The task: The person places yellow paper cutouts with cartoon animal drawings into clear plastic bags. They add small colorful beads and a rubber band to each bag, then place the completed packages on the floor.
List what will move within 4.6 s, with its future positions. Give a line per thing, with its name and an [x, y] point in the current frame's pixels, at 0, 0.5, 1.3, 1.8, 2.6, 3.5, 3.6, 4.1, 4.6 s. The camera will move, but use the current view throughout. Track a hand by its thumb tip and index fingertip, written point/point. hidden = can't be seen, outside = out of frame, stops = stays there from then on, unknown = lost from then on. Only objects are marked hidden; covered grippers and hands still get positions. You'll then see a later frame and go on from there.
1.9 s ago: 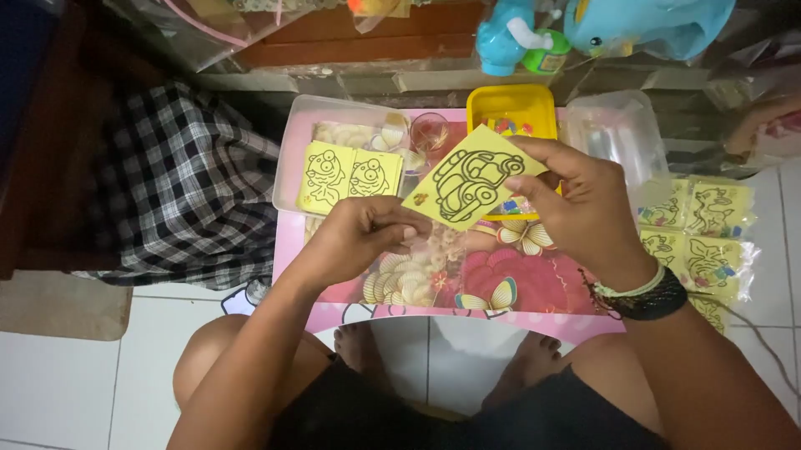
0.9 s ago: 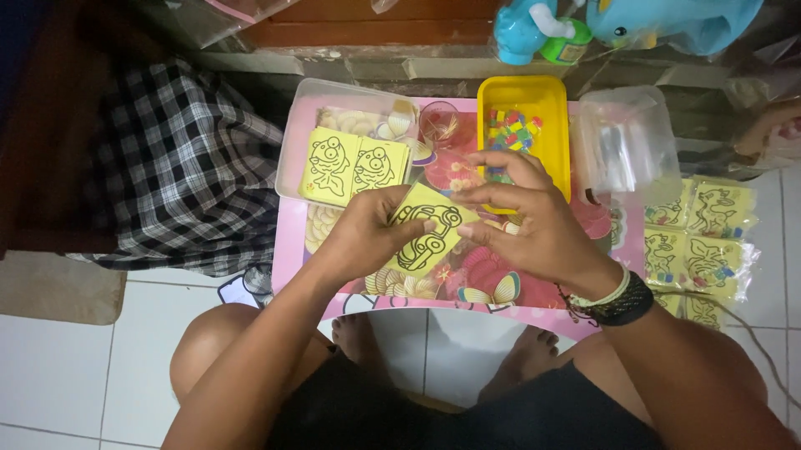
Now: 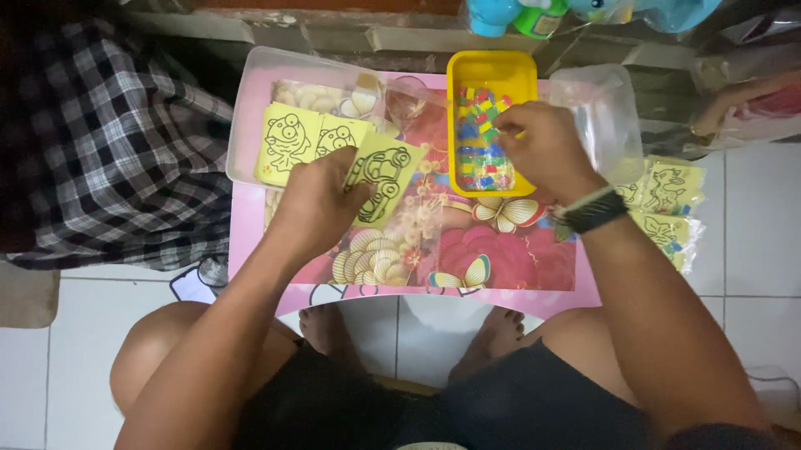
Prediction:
yellow card with scooter drawing: [382, 179] [366, 171] [403, 191] [423, 196] [427, 187] [276, 70] [272, 69] [267, 69] [326, 106]
clear plastic bag: [390, 160] [374, 151] [412, 180] [431, 184] [432, 165] [271, 36] [267, 37] [263, 37] [328, 76]
small packet of colorful beads: hidden [473, 149] [461, 171] [463, 159] [436, 206] [289, 109] [286, 106] [281, 103] [335, 134]
left hand: [368, 195]/[366, 176] [353, 186]/[350, 175] [382, 206]/[390, 169] [408, 212]/[407, 198] [410, 203]/[422, 183] [284, 105]/[263, 85] [282, 102]/[260, 81] [261, 101]/[247, 85] [309, 133]/[308, 109]
right hand: [503, 139]/[498, 126] [495, 132]/[494, 129] [465, 175]/[459, 162] [468, 166]/[464, 154] [488, 163]/[498, 113] [393, 94]/[392, 87] [391, 93]/[393, 85] [415, 84]/[416, 76] [473, 126]/[466, 115]

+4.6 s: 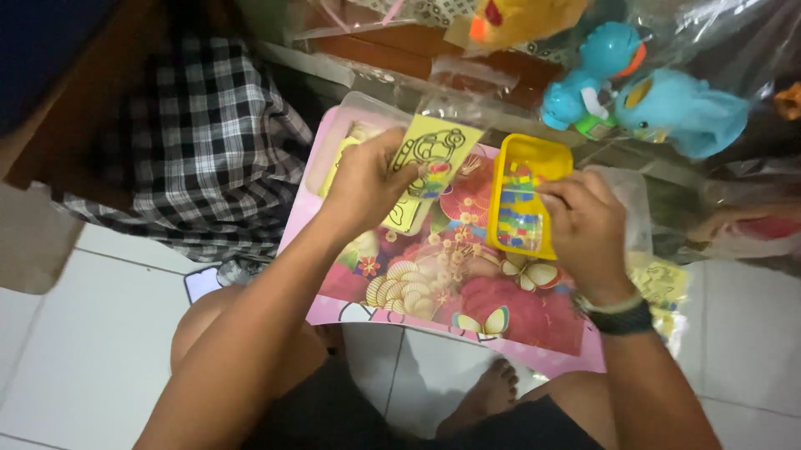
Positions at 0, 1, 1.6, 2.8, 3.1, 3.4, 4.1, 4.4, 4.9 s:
yellow card with scooter drawing: [433, 156] [496, 237] [490, 253] [497, 253] [511, 248] [496, 245] [484, 239] [484, 229] [480, 238]
clear plastic bag: [442, 135] [501, 236] [511, 244] [500, 238] [518, 233] [501, 230] [487, 230] [485, 227] [480, 237]
small packet of colorful beads: [433, 179] [473, 249] [493, 269] [513, 270] [524, 268] [509, 261] [501, 254] stops
left hand: [412, 174]/[417, 155] [455, 246]/[467, 223] [477, 263]/[486, 249] [476, 212]/[492, 218] [504, 241]/[530, 196] [488, 229]/[505, 203] [486, 229]/[500, 199] [469, 226]/[483, 209] [472, 228]/[472, 225]
right hand: [545, 198]/[542, 189] [559, 253]/[565, 246] [553, 243]/[541, 226] [540, 224]/[526, 232] [557, 213]/[540, 222] [552, 218]/[563, 181] [526, 234]/[528, 209] [524, 236]/[522, 216] [515, 229]/[514, 221]

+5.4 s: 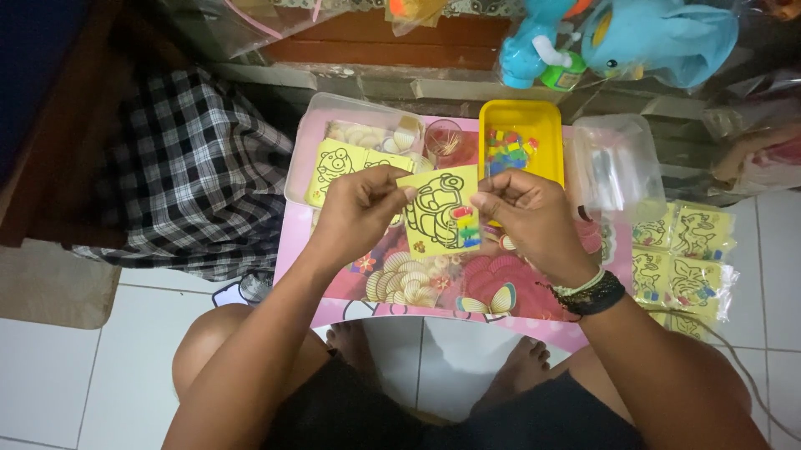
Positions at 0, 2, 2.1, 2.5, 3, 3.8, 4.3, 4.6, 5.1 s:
yellow card with scooter drawing: [441, 210] [667, 339] [678, 342] hidden hidden hidden hidden hidden hidden
clear plastic bag: [441, 210] [667, 339] [678, 342] hidden hidden hidden hidden hidden hidden
small packet of colorful beads: [467, 228] [676, 352] [687, 355] hidden hidden hidden hidden hidden hidden
clear plastic bag: hidden [445, 256] [445, 256] [445, 256] [445, 256] [424, 256] [454, 234] [467, 241] [448, 245]
right hand: [475, 201]/[474, 196] [638, 316]/[634, 322] [647, 321]/[647, 325] [704, 310]/[703, 303] [538, 197]/[531, 184] [438, 243]/[441, 232] [482, 213]/[488, 170] [482, 212]/[489, 169] [457, 243]/[457, 218]

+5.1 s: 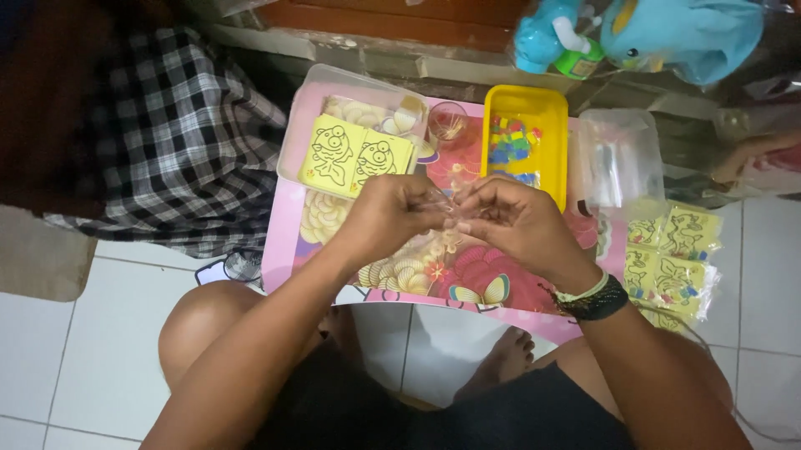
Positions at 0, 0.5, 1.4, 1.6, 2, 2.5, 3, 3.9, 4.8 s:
yellow card with fish drawing: [330, 154] [330, 154] [372, 150] [383, 149] [408, 147] [589, 142] [525, 169] [529, 155] [483, 203]
clear plastic bag: [448, 231] [430, 207] [259, 65] [262, 58] [261, 63] [426, 209] [445, 253] [443, 234] [461, 232]
left hand: [444, 224]/[448, 209] [424, 206]/[433, 194] [275, 103]/[261, 103] [277, 106]/[262, 104] [284, 110]/[277, 106] [412, 216]/[423, 206] [449, 237]/[464, 221] [440, 204]/[453, 186] [452, 214]/[458, 216]
right hand: [457, 230]/[458, 204] [453, 185]/[460, 191] [329, 151]/[352, 117] [362, 139]/[354, 126] [427, 149]/[428, 151] [594, 162]/[608, 144] [547, 180]/[557, 165] [568, 166]/[581, 122] [519, 191]/[516, 167]

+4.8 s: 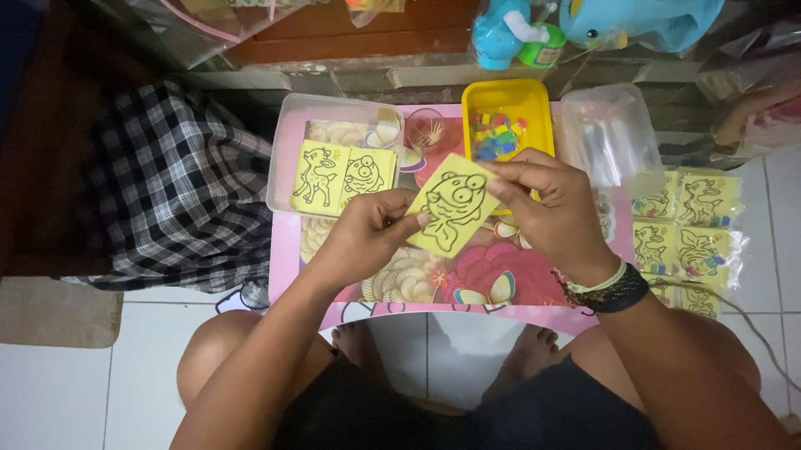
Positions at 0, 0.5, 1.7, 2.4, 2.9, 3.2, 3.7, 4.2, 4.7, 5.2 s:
yellow card with fish drawing: [452, 206] [435, 216] [403, 202] [392, 194] [388, 194] [390, 196] [389, 195] [383, 195] [384, 194] [410, 210]
clear plastic bag: [432, 238] [431, 223] [412, 185] [400, 177] [397, 176] [400, 181] [398, 180] [392, 179] [393, 178] [420, 197]
small packet of colorful beads: hidden hidden hidden hidden hidden hidden hidden [484, 156] [482, 156] [467, 174]
left hand: [423, 220]/[430, 222] [426, 238]/[424, 225] [390, 221]/[387, 203] [376, 214]/[379, 189] [373, 211]/[371, 192] [374, 213]/[373, 190] [372, 211]/[374, 191] [372, 211]/[372, 188] [371, 209]/[373, 189] [392, 224]/[397, 192]
right hand: [484, 190]/[478, 168] [468, 199]/[469, 184] [518, 168]/[509, 154] [505, 184]/[493, 166] [482, 195]/[480, 167] [481, 191]/[477, 171] [479, 187]/[473, 173] [500, 162]/[496, 165] [504, 166]/[487, 155] [493, 191]/[485, 184]

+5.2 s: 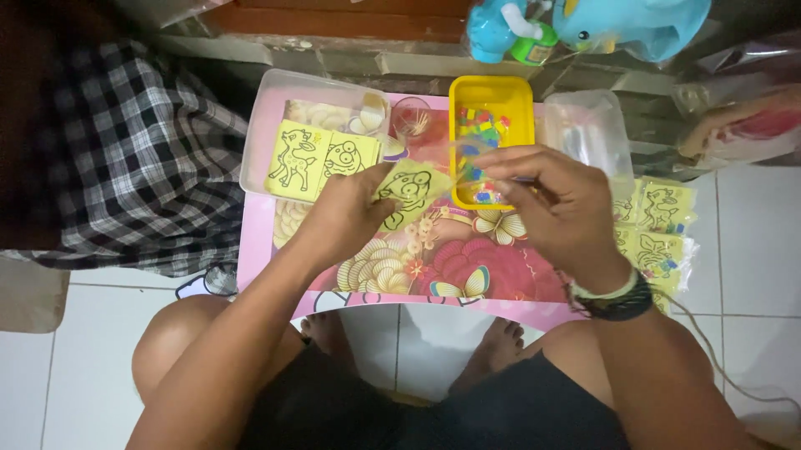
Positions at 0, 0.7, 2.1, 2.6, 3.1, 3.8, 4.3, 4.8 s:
yellow card with fish drawing: [407, 195] [429, 215] [459, 228] [477, 243] [490, 247] [434, 248] [439, 223] [361, 127]
clear plastic bag: [418, 183] [440, 203] [466, 222] [485, 236] [497, 240] [443, 233] [444, 210] [369, 104]
small packet of colorful beads: [473, 160] [467, 188] [480, 239] [500, 256] [508, 260] [444, 270] [449, 244] [363, 153]
left hand: [388, 209]/[394, 176] [413, 231]/[418, 209] unknown
right hand: [498, 179]/[491, 171] [469, 195]/[456, 176] [512, 219]/[514, 213] [528, 228]/[532, 222] [528, 229]/[537, 228] [473, 236]/[473, 218] [458, 194]/[460, 194] [460, 87]/[459, 95]

